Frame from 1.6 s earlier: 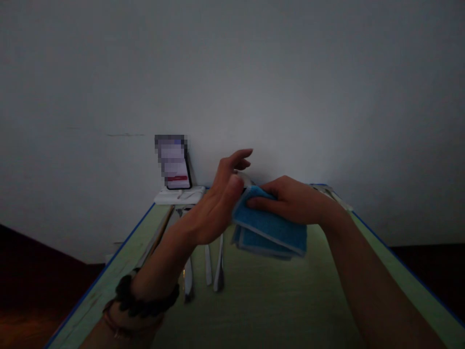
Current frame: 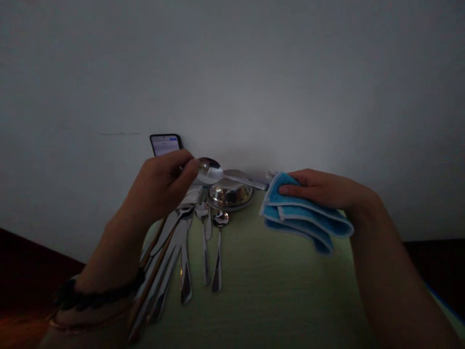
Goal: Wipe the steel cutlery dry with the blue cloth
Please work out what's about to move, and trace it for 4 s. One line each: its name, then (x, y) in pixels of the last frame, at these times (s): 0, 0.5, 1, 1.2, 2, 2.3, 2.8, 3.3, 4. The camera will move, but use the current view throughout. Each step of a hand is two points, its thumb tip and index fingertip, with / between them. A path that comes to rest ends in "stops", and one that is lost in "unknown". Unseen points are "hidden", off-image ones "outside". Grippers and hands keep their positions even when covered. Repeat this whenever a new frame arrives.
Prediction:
blue cloth: (304, 213) (276, 223) (260, 223) (257, 225) (288, 217) (276, 222) (265, 227) stops
steel spoon: (236, 178) (251, 189) (262, 200) (267, 204) (205, 148) (233, 171) (259, 190) (327, 186) (319, 188)
left hand: (200, 166)/(190, 184) (251, 197)/(244, 212) (249, 190)/(245, 203) (251, 191)/(242, 204) (159, 143)/(168, 165) (192, 153)/(193, 168) (225, 166)/(223, 178) (257, 199)/(259, 203) (270, 228)/(266, 231)
right hand: (281, 193)/(283, 205) (261, 201)/(265, 209) (244, 198)/(246, 203) (241, 200)/(240, 204) (272, 201)/(277, 206) (262, 207)/(262, 205) (260, 187)/(250, 199) (327, 188)/(324, 190) (320, 191)/(318, 189)

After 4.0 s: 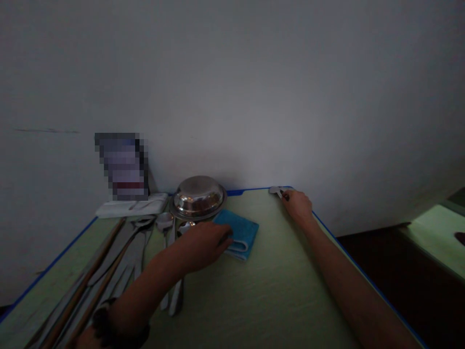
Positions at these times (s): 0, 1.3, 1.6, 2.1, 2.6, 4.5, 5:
blue cloth: (237, 234) (237, 234) (237, 234) (237, 234) (237, 234) (248, 231) (249, 231)
steel spoon: (283, 195) (282, 196) (281, 196) (276, 206) stops
round steel soup spoon: (179, 287) (179, 287) (179, 287) (179, 287) (179, 287) (167, 294) (174, 293)
left hand: (232, 240)/(230, 242) (233, 244)/(232, 243) (233, 243)/(232, 242) (200, 221)/(190, 228) (163, 248)/(145, 261) (186, 279)/(178, 289) (191, 280)/(182, 287)
right hand: (284, 198)/(283, 196) (281, 198)/(282, 198) (282, 198)/(282, 197) (233, 208)/(233, 210) (215, 234)/(214, 235) (249, 230)/(244, 230) (251, 231)/(241, 228)

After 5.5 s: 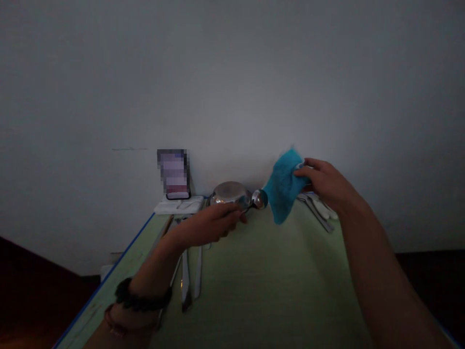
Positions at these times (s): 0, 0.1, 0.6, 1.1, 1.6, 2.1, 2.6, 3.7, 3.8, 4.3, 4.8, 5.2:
blue cloth: (284, 185) (282, 171) (265, 176) (254, 210) (257, 186) (253, 194) (250, 220) (249, 226) (245, 227) (271, 229) (272, 224) (261, 218)
round steel soup spoon: (239, 214) (246, 194) (229, 202) (229, 193) (228, 184) (227, 174) (228, 176) (242, 188) (242, 187) (242, 185) (242, 186) (232, 182)
left hand: (241, 213)/(244, 224) (239, 202)/(241, 213) (227, 207)/(226, 216) (234, 213)/(234, 221) (242, 192)/(242, 202) (247, 180)/(235, 194) (245, 186)/(230, 194) (252, 194)/(244, 194) (254, 191)/(246, 194) (248, 182)/(244, 193) (253, 202)/(246, 199) (245, 192)/(238, 196)
right hand: (295, 172)/(294, 173) (294, 163)/(293, 163) (274, 169)/(275, 164) (246, 201)/(248, 189) (267, 173)/(261, 185) (257, 176)/(254, 192) (253, 201)/(244, 184) (252, 211)/(253, 203) (252, 208)/(255, 196) (257, 196)/(254, 195) (260, 195)/(260, 196) (263, 206)/(258, 204)

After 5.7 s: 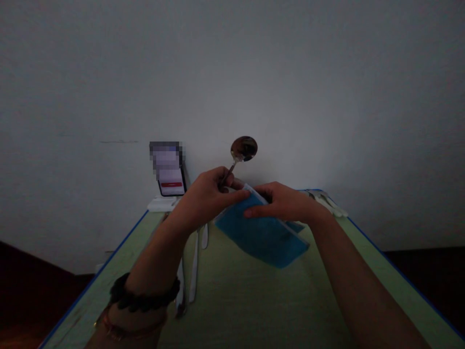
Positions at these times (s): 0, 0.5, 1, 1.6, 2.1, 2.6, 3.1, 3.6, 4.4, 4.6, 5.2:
blue cloth: (262, 230) (258, 228) (254, 219) (254, 186) (258, 179) (251, 182) (262, 186) (269, 181) (268, 161) (261, 170) (268, 174)
round steel soup spoon: (229, 173) (226, 174) (213, 168) (226, 195) (224, 217) (222, 219) (226, 218) (246, 197) (243, 186) (241, 198) (245, 191)
left hand: (249, 192)/(231, 189) (243, 189)/(227, 191) (233, 180)/(218, 185) (241, 193)/(243, 207) (249, 188)/(249, 203) (245, 190)/(247, 203) (252, 192)/(244, 209) (251, 199)/(248, 215) (242, 188)/(240, 203) (247, 188)/(245, 204) (249, 193)/(245, 212)
right hand: (247, 216)/(244, 206) (255, 209)/(254, 211) (260, 212)/(259, 221) (265, 170)/(252, 181) (253, 186)/(262, 158) (256, 175)/(247, 167) (259, 173)/(271, 165) (274, 163)/(274, 176) (285, 157)/(270, 149) (271, 160)/(262, 160) (273, 165)/(265, 171)

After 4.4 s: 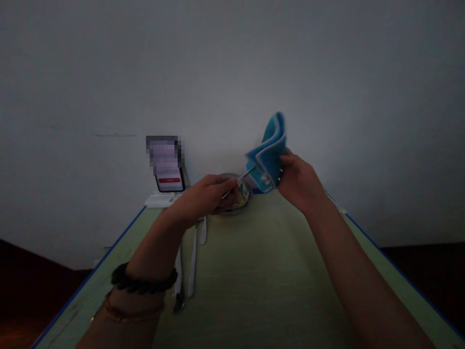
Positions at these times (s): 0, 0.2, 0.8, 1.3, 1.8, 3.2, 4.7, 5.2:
blue cloth: (267, 155) (259, 164) (266, 168) (266, 179) (266, 175) (267, 186) (284, 217) (271, 212)
round steel soup spoon: (240, 179) (239, 191) (242, 184) (244, 187) (244, 181) (231, 181) (240, 195) (235, 192)
left hand: (239, 182)/(237, 197) (245, 182)/(242, 197) (247, 187)/(242, 205) (246, 190)/(239, 209) (242, 184)/(239, 201) (208, 143)/(228, 175) (211, 155)/(210, 196) (206, 152)/(203, 192)
right hand: (284, 151)/(268, 142) (269, 154)/(261, 154) (271, 159)/(263, 165) (266, 171)/(262, 169) (272, 161)/(269, 176) (266, 166)/(264, 180) (266, 204)/(263, 205) (259, 198)/(259, 197)

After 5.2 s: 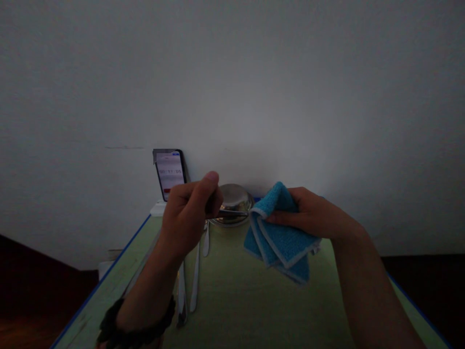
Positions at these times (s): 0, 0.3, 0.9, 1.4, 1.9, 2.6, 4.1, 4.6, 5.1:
blue cloth: (280, 234) (275, 205) (268, 228) (270, 199) (269, 223) (279, 231) (278, 211) (281, 221) (293, 247)
round steel soup spoon: (243, 213) (242, 204) (237, 212) (234, 213) (231, 211) (240, 213) (241, 205) (237, 209) (249, 217)
left hand: (215, 174)/(212, 216) (226, 186)/(216, 209) (226, 220)/(225, 227) (213, 221)/(218, 225) (220, 216)/(219, 223) (230, 221)/(225, 229) (234, 192)/(236, 204) (234, 188)/(238, 199) (236, 190)/(237, 206)
right hand: (267, 220)/(266, 215) (273, 189)/(270, 192) (266, 217)/(259, 209) (273, 188)/(266, 182) (269, 200)/(246, 195) (271, 214)/(265, 213) (277, 184)/(270, 183) (270, 197)/(268, 193) (273, 231)/(265, 220)

